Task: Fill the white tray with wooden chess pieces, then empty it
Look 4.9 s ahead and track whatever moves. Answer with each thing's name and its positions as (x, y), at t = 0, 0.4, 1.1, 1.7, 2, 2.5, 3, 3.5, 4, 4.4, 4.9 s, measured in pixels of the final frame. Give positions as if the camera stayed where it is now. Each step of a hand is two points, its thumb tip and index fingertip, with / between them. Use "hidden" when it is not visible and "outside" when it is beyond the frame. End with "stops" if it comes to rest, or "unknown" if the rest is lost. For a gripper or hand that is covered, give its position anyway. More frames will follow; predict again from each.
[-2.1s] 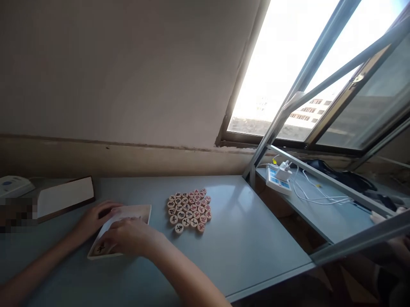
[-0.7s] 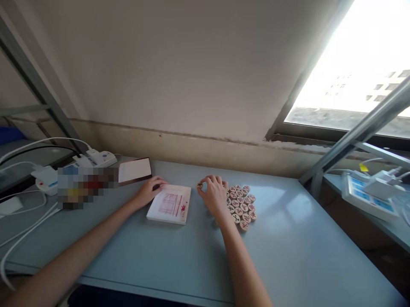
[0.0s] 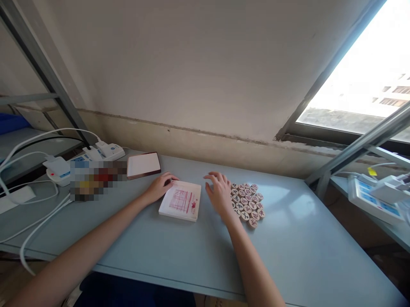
folded red-lined chessboard sheet: (182, 201) (180, 205) (183, 206) (206, 217) (204, 216) (204, 216) (207, 212) (174, 197) (172, 198) stops
left hand: (175, 181)/(179, 182) (175, 182)/(179, 183) (176, 183)/(179, 184) (171, 177)/(173, 178) (169, 175)/(173, 174) (165, 171)/(170, 171) (168, 173)/(173, 174) (176, 182)/(178, 175) (174, 193)/(175, 183) (173, 193)/(174, 192) (172, 193)/(175, 192)
right hand: (207, 185)/(203, 181) (184, 208)/(179, 193) (188, 202)/(180, 195) (208, 215)/(198, 200) (208, 214)/(197, 197) (202, 205)/(204, 198) (210, 206)/(212, 206) (180, 192)/(177, 185) (178, 195)/(176, 187) (179, 194)/(179, 187) (180, 195)/(180, 193)

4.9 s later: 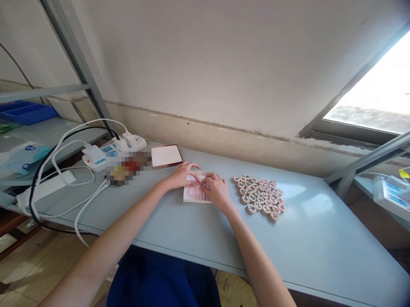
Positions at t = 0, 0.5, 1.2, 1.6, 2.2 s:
white square tray: (200, 188) (200, 188) (201, 188) (201, 191) (205, 204)
round wooden chess piece: (236, 179) (236, 179) (234, 177) (233, 175) (203, 183)
left hand: (196, 184)/(199, 183) (196, 183)/(199, 180) (194, 173)/(190, 168) (194, 176)/(194, 174) (200, 179)/(205, 182)
right hand: (203, 186)/(202, 185) (204, 186)/(202, 183) (233, 175)/(232, 171) (230, 173)/(232, 172) (203, 188)/(202, 181)

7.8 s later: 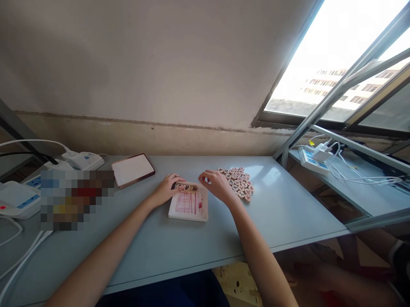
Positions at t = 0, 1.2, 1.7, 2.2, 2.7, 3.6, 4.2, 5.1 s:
white square tray: (189, 202) (188, 198) (187, 199) (189, 195) stops
round wooden chess piece: hidden hidden hidden (225, 177) (220, 177) (180, 189) stops
round wooden chess piece: hidden hidden hidden hidden hidden (223, 183) (222, 183) (188, 189)
left hand: (185, 186)/(187, 183) (178, 180)/(178, 182) (179, 180)/(178, 182) (177, 179)/(177, 181) (177, 179)/(178, 178) (180, 183)/(181, 179) (182, 192)/(181, 180) (186, 191)/(181, 179)
right hand: (202, 180)/(200, 180) (200, 187)/(200, 186) (211, 176)/(209, 175) (223, 179)/(224, 178) (219, 178)/(221, 178) (183, 192)/(182, 191) (221, 183)/(224, 183) (189, 191)/(187, 187)

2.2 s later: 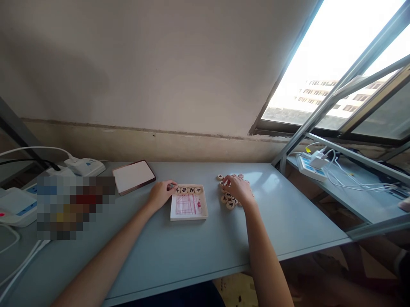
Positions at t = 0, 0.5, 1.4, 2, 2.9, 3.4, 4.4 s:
round wooden chess piece: (225, 183) (220, 183) (181, 196) (180, 195) (180, 195) (180, 195) hidden
round wooden chess piece: hidden hidden (223, 190) (222, 190) (188, 195) stops
left hand: (177, 186)/(177, 187) (178, 186)/(178, 184) (180, 189)/(182, 185) (183, 199)/(181, 186) (186, 198)/(182, 185) (186, 195)/(181, 186) (185, 194)/(181, 186)
right hand: (223, 185)/(224, 184) (219, 185)/(221, 185) (183, 199)/(183, 198) (221, 190)/(224, 190) (189, 198)/(187, 194) (204, 183)/(201, 181) (196, 201)/(191, 197)

